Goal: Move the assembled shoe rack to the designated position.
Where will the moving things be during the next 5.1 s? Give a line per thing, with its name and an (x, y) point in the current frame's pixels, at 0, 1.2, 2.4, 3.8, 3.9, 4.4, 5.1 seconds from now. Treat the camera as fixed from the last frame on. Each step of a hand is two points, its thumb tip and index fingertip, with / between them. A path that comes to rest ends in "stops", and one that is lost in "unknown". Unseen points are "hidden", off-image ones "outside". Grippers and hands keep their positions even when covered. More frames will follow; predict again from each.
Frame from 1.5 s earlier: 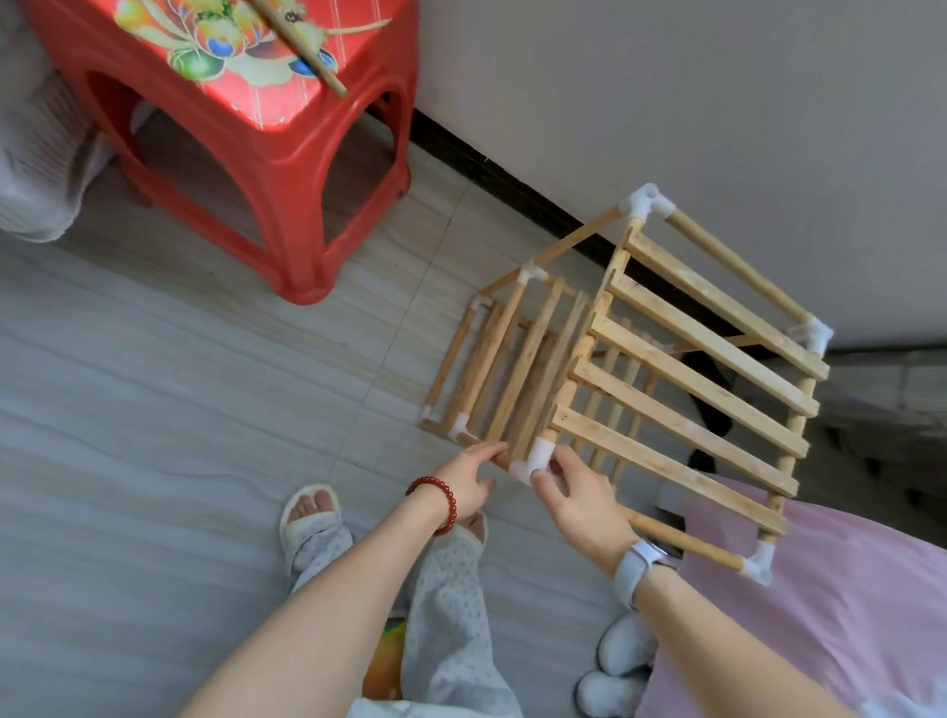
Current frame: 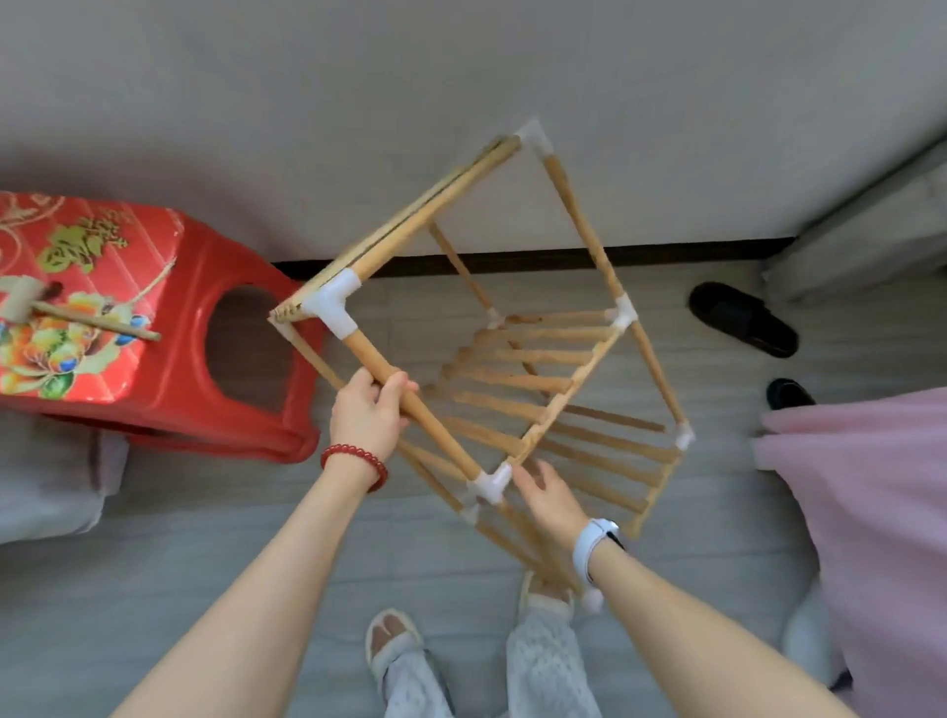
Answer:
wooden slatted shoe rack: (496, 370) (530, 432) (558, 430) hidden hidden hidden hidden
left hand: (399, 371)/(405, 379) (551, 490)/(526, 452) (438, 389)/(433, 381) unknown
right hand: (510, 466)/(520, 465) (675, 496)/(697, 481) (693, 363)/(687, 332) unknown

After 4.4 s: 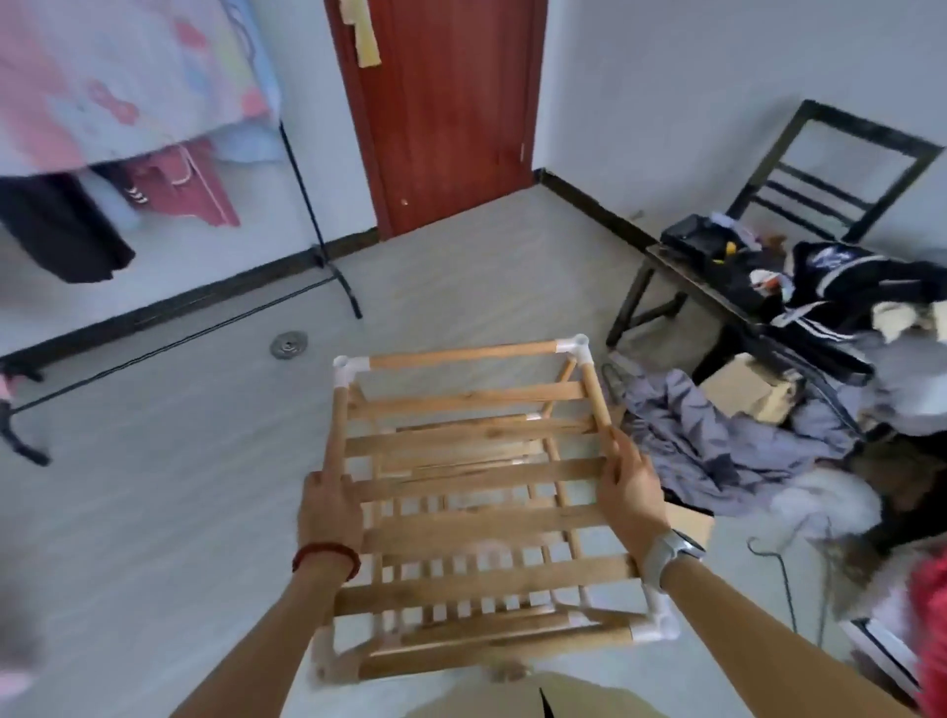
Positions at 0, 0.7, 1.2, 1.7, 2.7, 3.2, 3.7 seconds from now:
wooden slatted shoe rack: (481, 511) (38, 399) outside outside outside outside outside
left hand: (338, 474)/(327, 447) outside outside outside outside outside outside
right hand: (612, 457)/(607, 422) (128, 300)/(122, 280) outside outside outside outside outside

